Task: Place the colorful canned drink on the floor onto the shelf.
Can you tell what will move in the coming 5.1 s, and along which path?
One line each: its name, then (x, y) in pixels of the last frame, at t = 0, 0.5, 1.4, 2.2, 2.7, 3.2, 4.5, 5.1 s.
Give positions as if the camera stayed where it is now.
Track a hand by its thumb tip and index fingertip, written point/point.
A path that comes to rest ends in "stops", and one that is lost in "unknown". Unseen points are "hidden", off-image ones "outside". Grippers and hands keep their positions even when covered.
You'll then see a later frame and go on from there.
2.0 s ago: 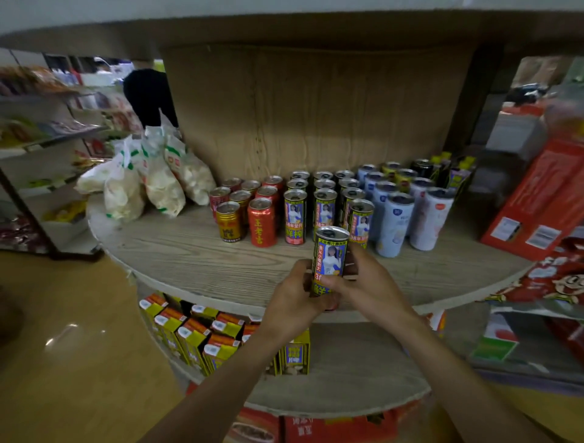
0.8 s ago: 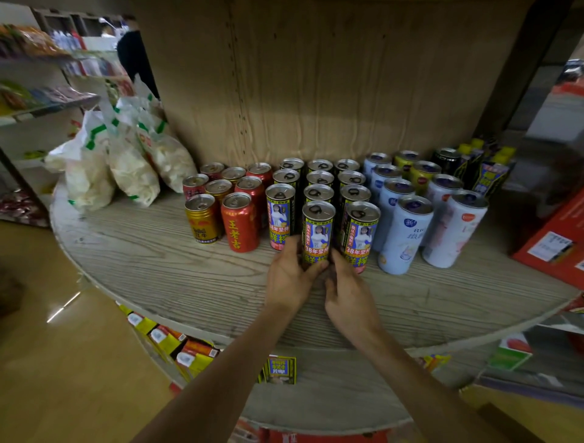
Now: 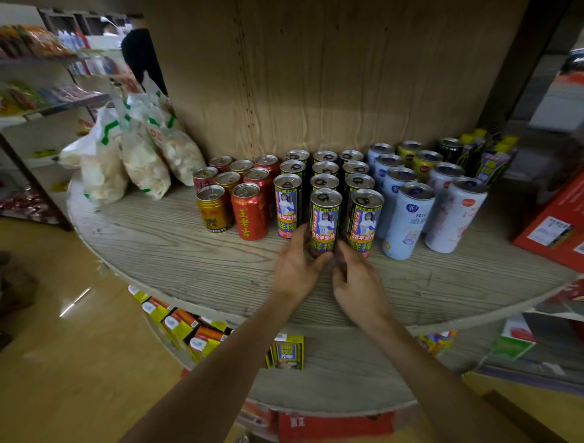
left hand: (331, 255)/(310, 228) (274, 310)/(276, 306) outside outside outside outside outside outside
right hand: (337, 269)/(338, 239) (289, 315)/(290, 307) outside outside outside outside outside outside

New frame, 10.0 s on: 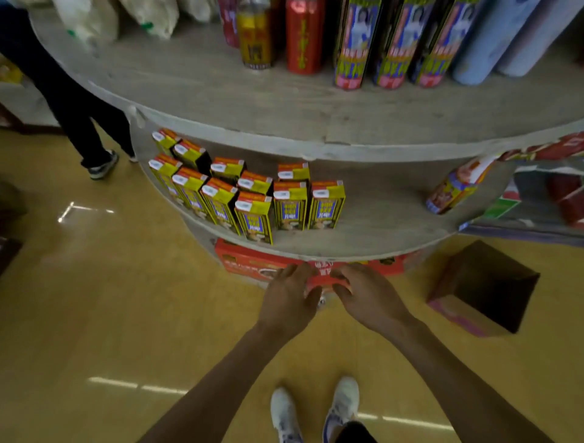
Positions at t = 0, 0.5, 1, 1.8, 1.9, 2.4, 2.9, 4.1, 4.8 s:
colorful coconut drink can: (322, 300) (322, 300) (322, 300) (322, 303) (322, 303) (333, 312) (338, 305) (338, 332) (372, 310)
left hand: (316, 288)/(316, 272) (332, 323)/(326, 306) (323, 319)/(318, 308) (325, 308)/(317, 293) (326, 308)/(319, 295) (336, 311)/(330, 296) (341, 320)/(337, 301) (340, 355)/(335, 343) (382, 345)/(370, 324)
right hand: (334, 283)/(332, 277) (342, 316)/(341, 303) (335, 319)/(335, 309) (338, 315)/(338, 303) (338, 316)/(338, 304) (332, 316)/(333, 301) (334, 305)/(336, 295) (338, 332)/(336, 328) (372, 304)/(367, 293)

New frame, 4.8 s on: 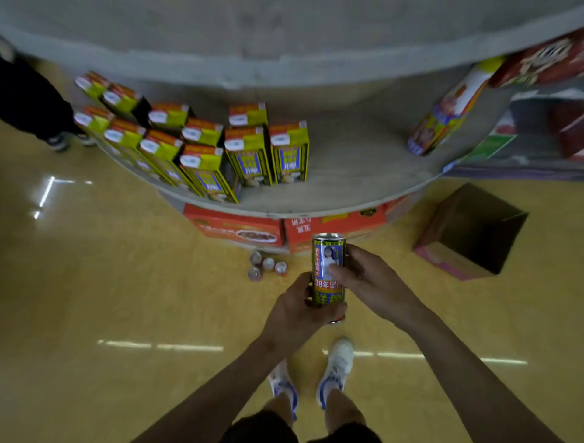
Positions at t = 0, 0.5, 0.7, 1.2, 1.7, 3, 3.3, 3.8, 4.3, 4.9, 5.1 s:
colorful coconut drink can: (328, 271) (322, 183) (333, 137) outside outside outside outside outside outside outside outside
left hand: (341, 307)/(330, 286) (344, 237)/(325, 204) (354, 199)/(334, 160) (414, 51)/(401, 5) outside outside outside outside outside (348, 81)/(348, 69) (298, 154)/(294, 141)
right hand: (327, 265)/(324, 253) (318, 174)/(319, 151) (324, 139)/(330, 105) outside outside outside outside outside outside (382, 67)/(380, 70) (322, 145)/(320, 141)

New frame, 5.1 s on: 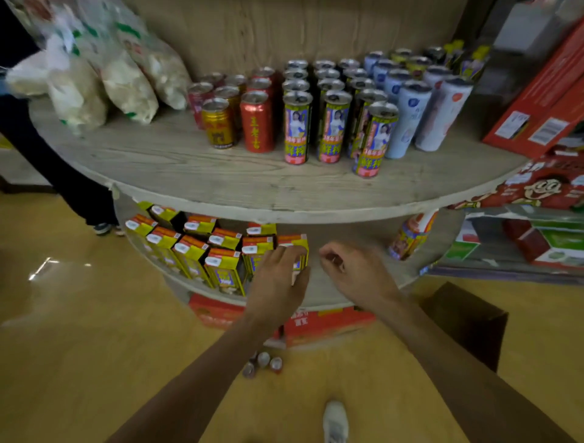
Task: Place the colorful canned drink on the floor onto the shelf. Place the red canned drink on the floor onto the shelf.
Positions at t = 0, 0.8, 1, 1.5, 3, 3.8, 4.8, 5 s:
left hand: (306, 266)/(302, 256) (274, 375)/(269, 357) (277, 380)/(271, 363) (274, 376)/(268, 359) (278, 370)/(279, 352) (278, 364)/(275, 346) (277, 377)/(269, 363) (278, 380)/(269, 361)
right hand: (322, 261)/(320, 257) (283, 367)/(282, 352) (287, 374)/(287, 360) (283, 373)/(282, 360) (272, 356)/(274, 344) (269, 355)/(274, 342) (270, 363)/(269, 361) (271, 364)/(270, 362)

